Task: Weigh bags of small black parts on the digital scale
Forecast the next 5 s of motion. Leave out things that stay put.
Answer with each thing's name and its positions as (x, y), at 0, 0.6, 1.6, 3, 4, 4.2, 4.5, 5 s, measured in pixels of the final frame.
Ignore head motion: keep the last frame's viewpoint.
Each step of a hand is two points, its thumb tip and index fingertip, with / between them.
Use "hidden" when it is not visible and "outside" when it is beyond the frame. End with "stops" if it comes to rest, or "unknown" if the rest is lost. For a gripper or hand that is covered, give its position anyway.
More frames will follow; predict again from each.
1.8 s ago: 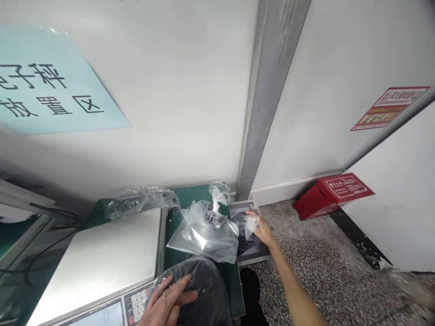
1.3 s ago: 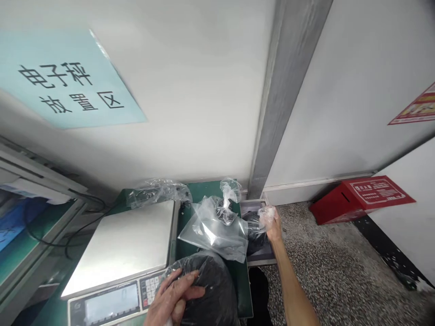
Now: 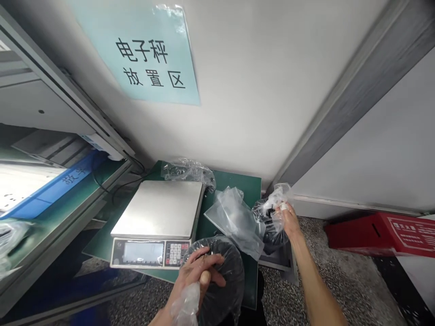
large clear bag of black parts: (216, 276) (212, 284) (204, 291) (200, 283) stops
knotted clear bag of black parts: (273, 226) (285, 239) (322, 283) (276, 236) (277, 242) stops
small knotted bag of black parts: (266, 207) (282, 222) (321, 258) (275, 222) (220, 182) (211, 190) (205, 179) (205, 179)
stack of empty clear plastic bags: (235, 220) (235, 220) (235, 220) (235, 220) (235, 220) (235, 220) (229, 216) (232, 186)
left hand: (211, 274)/(223, 261) (194, 283)/(207, 263) (198, 277)/(212, 258) (201, 278)/(216, 262) (203, 284)/(215, 265) (203, 287)/(216, 266) (202, 286)/(215, 267) (201, 280)/(216, 266)
right hand: (279, 207)/(279, 203) (304, 224)/(308, 222) (367, 248)/(366, 250) (296, 218)/(295, 220) (241, 180)/(236, 180) (232, 192)/(226, 186) (244, 237)/(230, 218) (250, 194)/(239, 186)

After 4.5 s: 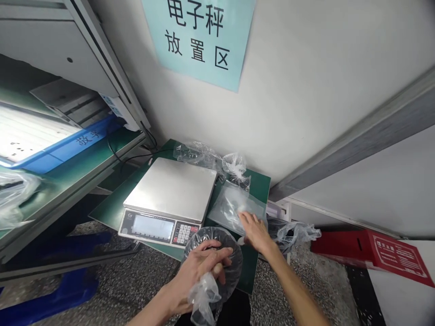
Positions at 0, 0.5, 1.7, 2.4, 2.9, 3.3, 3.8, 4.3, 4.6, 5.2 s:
large clear bag of black parts: (216, 261) (219, 263) (232, 245) (234, 250) (225, 261) (223, 272) (217, 281) (216, 268) (220, 252) (221, 259)
stack of empty clear plastic bags: (237, 208) (246, 181) (241, 184) stops
left hand: (220, 269)/(234, 255) (219, 263)/(235, 253) (228, 226)/(234, 226) (241, 255)/(242, 235) (219, 257)/(223, 257) (206, 259)/(210, 250) (185, 265)/(198, 259) (188, 252)/(192, 250) (210, 243)/(216, 245) (182, 244)/(192, 245)
right hand: (249, 230)/(238, 210) (263, 192)/(253, 182) (252, 249)/(252, 229) (241, 280)/(248, 251) (256, 271)/(251, 262) (258, 274)/(255, 251) (275, 293)/(236, 286) (281, 269)/(259, 264) (274, 242)/(260, 238) (290, 296)/(266, 275)

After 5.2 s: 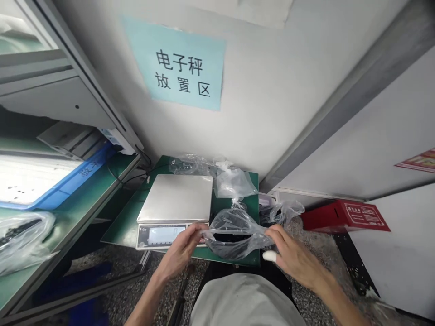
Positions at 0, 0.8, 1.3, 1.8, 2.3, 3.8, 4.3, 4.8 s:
left hand: (203, 232)/(210, 233) (203, 241)/(206, 244) (204, 238)/(208, 239) (200, 244)/(205, 235) (203, 238)/(199, 246) (216, 265)/(221, 273) (238, 250)/(243, 261) (249, 250)/(248, 259)
right hand: (282, 247)/(265, 239) (289, 264)/(276, 268) (266, 254)/(263, 253) (260, 252)/(258, 240) (260, 246)/(257, 249) (259, 238)/(259, 244) (251, 258)/(250, 266) (255, 265)/(246, 269)

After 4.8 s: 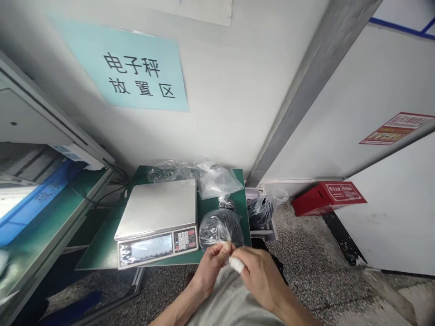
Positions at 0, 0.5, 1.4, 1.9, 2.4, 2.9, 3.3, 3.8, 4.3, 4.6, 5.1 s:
large clear bag of black parts: (220, 232) (219, 234) (217, 240) (223, 250) (224, 249) (221, 249) (221, 249) (223, 248) stops
left hand: (233, 244)/(234, 254) (229, 251)/(234, 261) (200, 266)/(199, 238) (203, 255)/(208, 256) (205, 248)/(211, 257) (196, 256)/(202, 248) (189, 261)/(198, 249) (201, 252)/(204, 255) (198, 257)/(207, 258) (198, 252)/(198, 255) (204, 253)/(208, 244)
right hand: (240, 258)/(231, 264) (236, 250)/(225, 251) (242, 239)/(231, 242) (256, 244)/(242, 246) (246, 254)/(249, 258) (241, 242)/(239, 241) (253, 254)/(239, 240) (252, 256)/(238, 247) (246, 251)/(246, 255) (244, 242)/(242, 237) (246, 244)/(239, 241)

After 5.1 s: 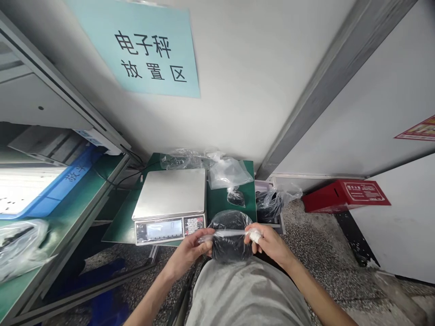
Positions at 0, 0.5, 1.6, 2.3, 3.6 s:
left hand: (211, 242)/(215, 233) (208, 234)/(204, 243) (227, 244)/(224, 251) (234, 250)/(233, 258) (220, 254)/(224, 261)
right hand: (253, 237)/(246, 233) (257, 232)/(250, 235) (233, 250)/(230, 253) (226, 247)/(221, 248) (231, 242)/(228, 239)

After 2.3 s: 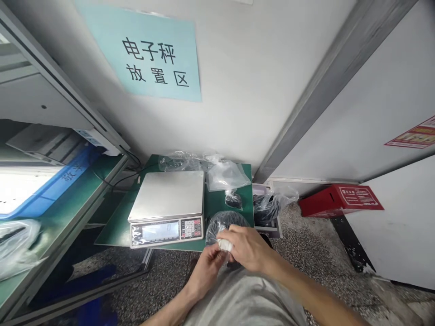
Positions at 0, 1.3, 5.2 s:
left hand: (231, 252)/(230, 260) (218, 256)/(221, 264) unknown
right hand: (224, 249)/(219, 250) (229, 244)/(225, 241) unknown

